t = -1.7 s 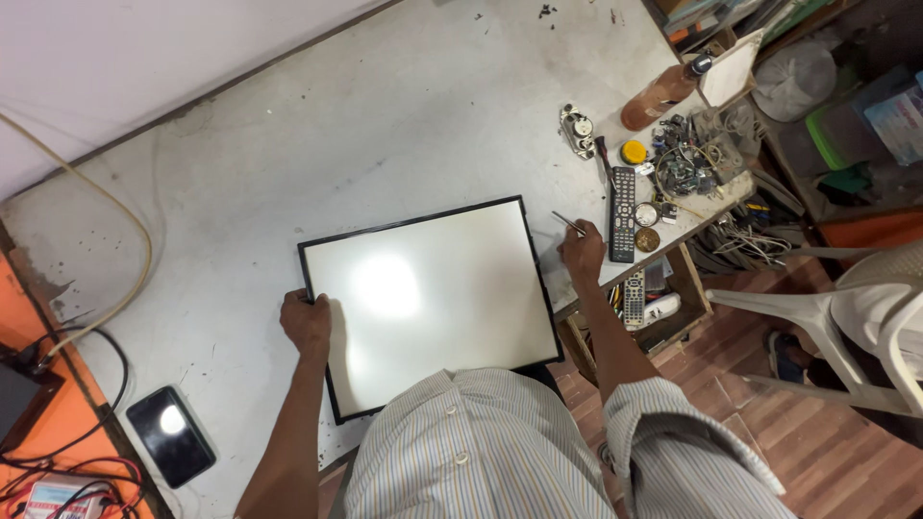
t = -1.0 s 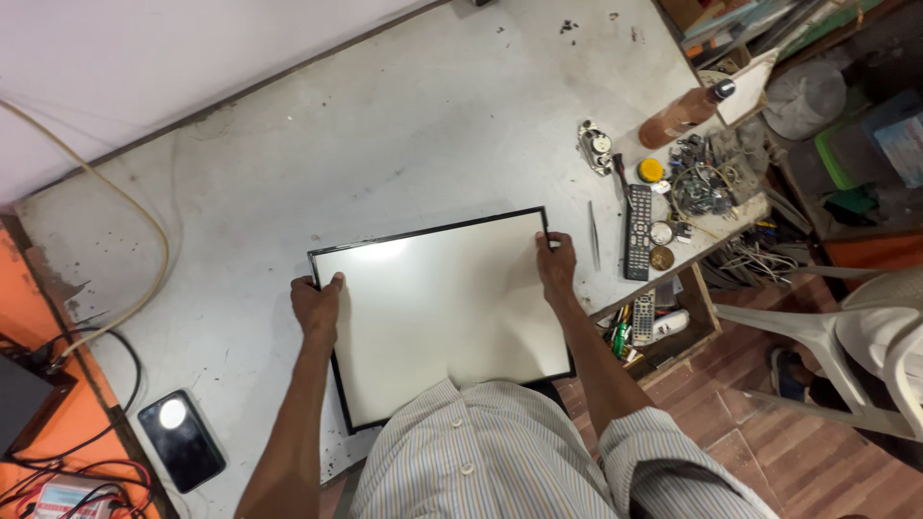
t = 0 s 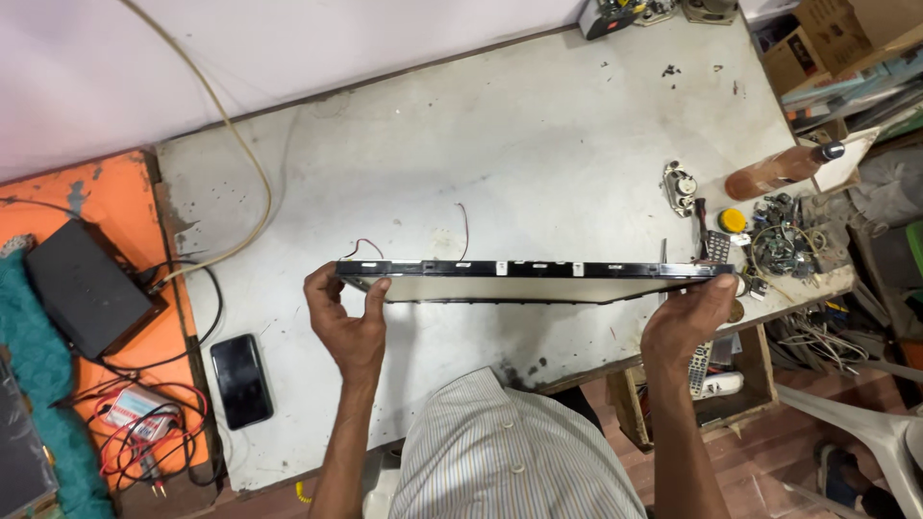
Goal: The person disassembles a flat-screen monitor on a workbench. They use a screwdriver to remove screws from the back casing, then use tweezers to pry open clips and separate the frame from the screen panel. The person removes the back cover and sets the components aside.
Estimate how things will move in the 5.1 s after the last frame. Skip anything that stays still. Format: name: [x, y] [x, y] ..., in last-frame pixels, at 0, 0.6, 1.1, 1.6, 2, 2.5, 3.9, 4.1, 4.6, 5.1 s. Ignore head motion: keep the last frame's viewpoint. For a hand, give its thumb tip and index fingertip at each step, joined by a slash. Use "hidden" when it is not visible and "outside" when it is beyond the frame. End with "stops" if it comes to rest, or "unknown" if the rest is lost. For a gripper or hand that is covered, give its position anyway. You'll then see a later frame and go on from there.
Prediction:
black plastic screen frame with white diffuser sheets: [526, 281] [525, 289] [521, 283] [519, 284] [518, 286] [517, 289] [520, 287] [522, 289] [491, 290] [497, 288]
left hand: [390, 281]/[346, 268] [390, 285]/[336, 278] [442, 280]/[439, 248] [436, 274]/[439, 263] [437, 272]/[436, 265] [437, 277]/[436, 266] [514, 288]/[519, 280] [509, 294]/[521, 281] [568, 284]/[577, 276] [557, 300]/[584, 269]
right hand: [733, 283]/[705, 278] [731, 284]/[706, 297] [721, 285]/[699, 296] [717, 291]/[694, 299] [715, 289]/[694, 296] [716, 291]/[693, 290] [708, 292]/[690, 280] [707, 293]/[688, 282] [678, 285]/[713, 266] [600, 292]/[626, 263]

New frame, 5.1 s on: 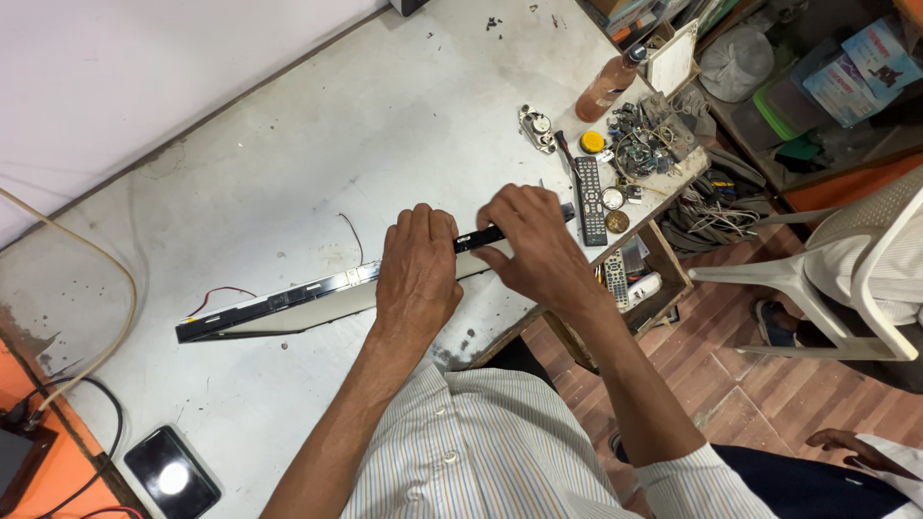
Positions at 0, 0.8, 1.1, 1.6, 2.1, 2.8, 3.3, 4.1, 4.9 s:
black plastic screen frame with white diffuser sheets: [372, 288] [372, 286] [362, 292] [375, 293] [375, 291] [383, 292] [375, 287] [394, 285] [385, 301]
silver metal back plate with wires: hidden hidden [358, 276] [370, 279] [372, 270] [378, 262] stops
left hand: [442, 279]/[451, 241] [434, 270]/[448, 246] [435, 277]/[449, 246] [486, 262]/[502, 236] [485, 241]/[502, 224] [483, 246]/[502, 231] [504, 245]/[494, 214] [484, 243]/[494, 199] [431, 253]/[442, 246]
right hand: [471, 258]/[480, 224] [490, 253]/[478, 232] [510, 242]/[514, 213] [547, 225]/[555, 213] [560, 227]/[550, 206] [540, 225]/[550, 202] [534, 223]/[552, 213] [496, 252]/[491, 226] [533, 242]/[502, 234]

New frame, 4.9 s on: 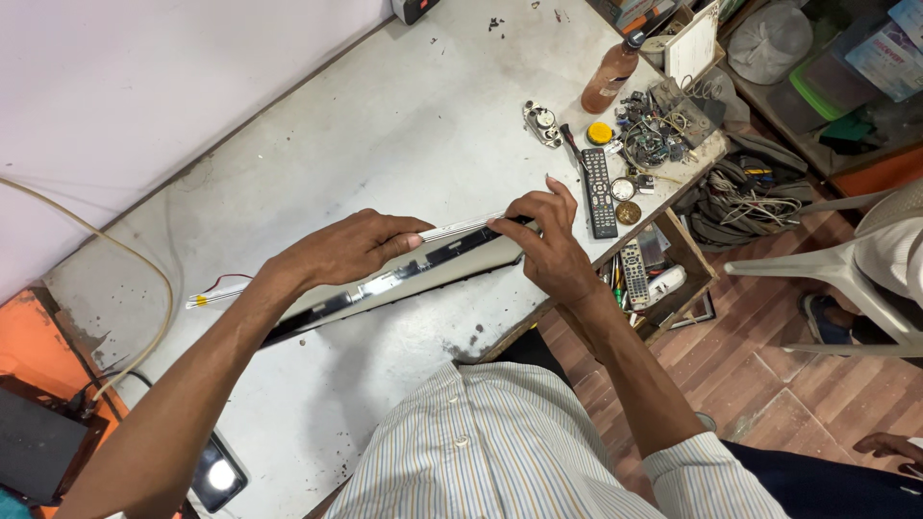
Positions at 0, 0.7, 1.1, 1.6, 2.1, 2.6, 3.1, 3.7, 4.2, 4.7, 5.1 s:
black plastic screen frame with white diffuser sheets: [378, 291] [379, 307] [380, 315] [395, 314] [417, 344] [383, 286] [377, 302] [378, 284] [376, 301] [379, 284] [376, 281]
silver metal back plate with wires: [368, 251] [357, 291] [357, 290] [363, 262] [375, 273] [353, 244] [359, 250] [356, 238] stops
left hand: [420, 243]/[435, 237] [415, 252]/[436, 220] [409, 262]/[410, 237] [431, 254]/[414, 245] [424, 254]/[403, 252] [411, 233]/[399, 224] [407, 226]/[390, 212] [431, 214]/[394, 224] [429, 216]/[395, 215] [424, 225]/[425, 225] [430, 234]/[424, 237]
right hand: [527, 232]/[493, 223] [525, 232]/[501, 225] [524, 229]/[505, 225] [539, 221]/[524, 221] [565, 236]/[564, 221] [511, 244]/[512, 235] [516, 262]/[517, 235] [509, 260]/[511, 241] [512, 272]/[515, 261] [515, 254]/[520, 243] [514, 250]/[523, 242]

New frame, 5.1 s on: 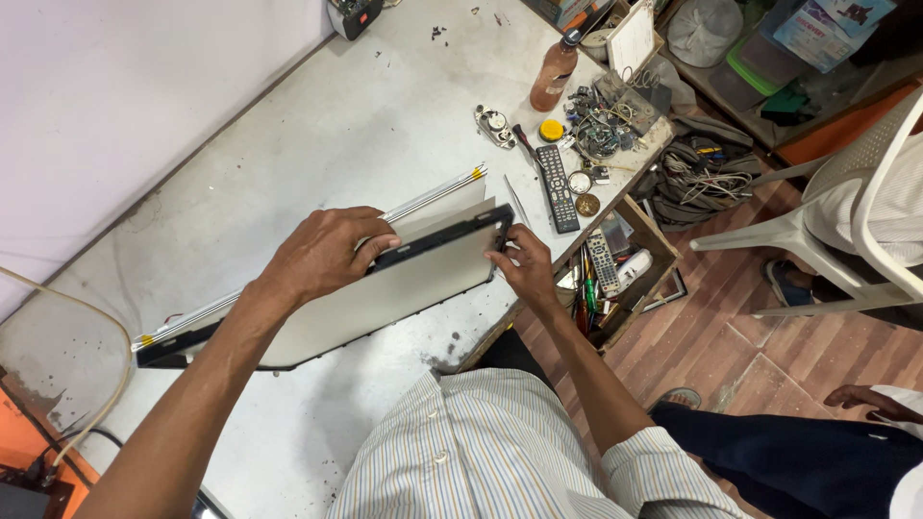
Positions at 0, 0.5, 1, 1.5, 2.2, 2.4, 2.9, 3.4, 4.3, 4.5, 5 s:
black plastic screen frame with white diffuser sheets: [350, 300] [368, 341] [380, 372] [365, 308] [364, 298] [363, 299] [365, 301] [360, 309] [349, 330] [363, 344] [388, 377]
silver metal back plate with wires: [317, 262] [321, 263] [321, 265] [318, 272] [316, 266] [315, 268] [316, 269] [323, 278] [338, 285] [334, 284] [349, 278]
left hand: [395, 247]/[390, 250] [390, 240]/[382, 237] [389, 236]/[383, 236] [382, 238]/[404, 229] [375, 245]/[417, 219] [373, 246]/[418, 219] [385, 240]/[416, 218] [376, 242]/[411, 216] [378, 250]/[406, 201] [359, 261]/[382, 195] [346, 264]/[344, 237]
right hand: [486, 252]/[493, 243] [501, 271]/[506, 261] [504, 279]/[516, 265] [489, 265]/[492, 230] [473, 245]/[494, 182] [473, 237]/[489, 184] [473, 237]/[491, 205] [476, 246]/[500, 188] [484, 269]/[490, 261] [494, 280]/[498, 270] [519, 308]/[507, 291]

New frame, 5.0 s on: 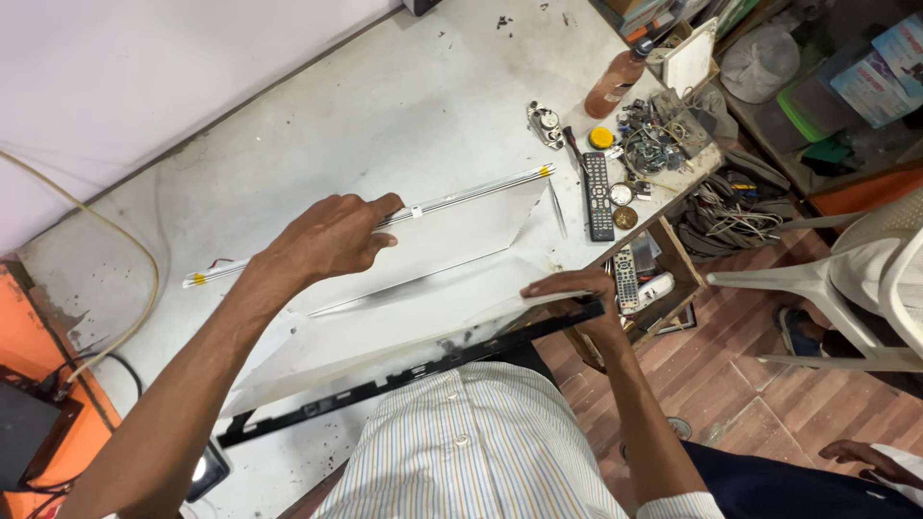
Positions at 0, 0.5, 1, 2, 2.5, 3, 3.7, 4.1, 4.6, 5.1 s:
black plastic screen frame with white diffuser sheets: [411, 363] [466, 338] [611, 266] hidden hidden [310, 187] [393, 257] [404, 276] [412, 284] [422, 297]
silver metal back plate with wires: [389, 259] [355, 291] [377, 306] outside [331, 482] [391, 376] [380, 401] [373, 410] stops
left hand: [389, 245]/[390, 219] [390, 243]/[392, 217] [380, 237]/[379, 212] [381, 320]/[412, 302] [466, 419]/[465, 394] [471, 406]/[475, 377] [457, 410]/[474, 376] [366, 347]/[370, 339] [409, 361]/[397, 361] [432, 377]/[428, 378]
right hand: [551, 315]/[541, 297] [609, 286]/[605, 285] [743, 234]/[755, 222] unknown

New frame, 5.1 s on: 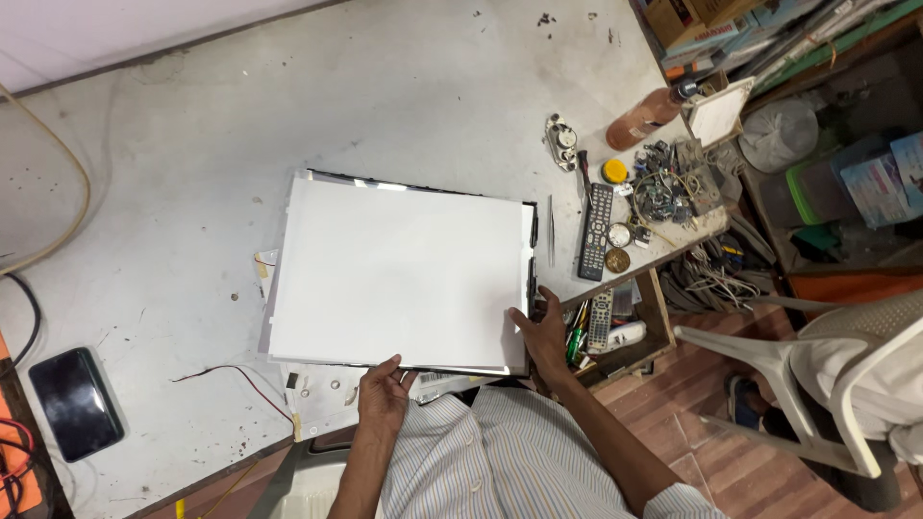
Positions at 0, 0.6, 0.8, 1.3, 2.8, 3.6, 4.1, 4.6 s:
black plastic screen frame with white diffuser sheets: [404, 277] [410, 276] [424, 278] [428, 280] [396, 207] [319, 39] outside outside
left hand: [397, 360]/[392, 360] [392, 351]/[389, 353] [341, 352]/[327, 344] [303, 330]/[288, 320] [275, 271]/[259, 258] [149, 91]/[136, 56] [144, 2]/outside outside
right hand: [512, 313]/[542, 292] [512, 312]/[535, 287] [525, 316]/[538, 296] [526, 317]/[540, 293] [518, 221]/[527, 190] outside/[483, 4] outside outside

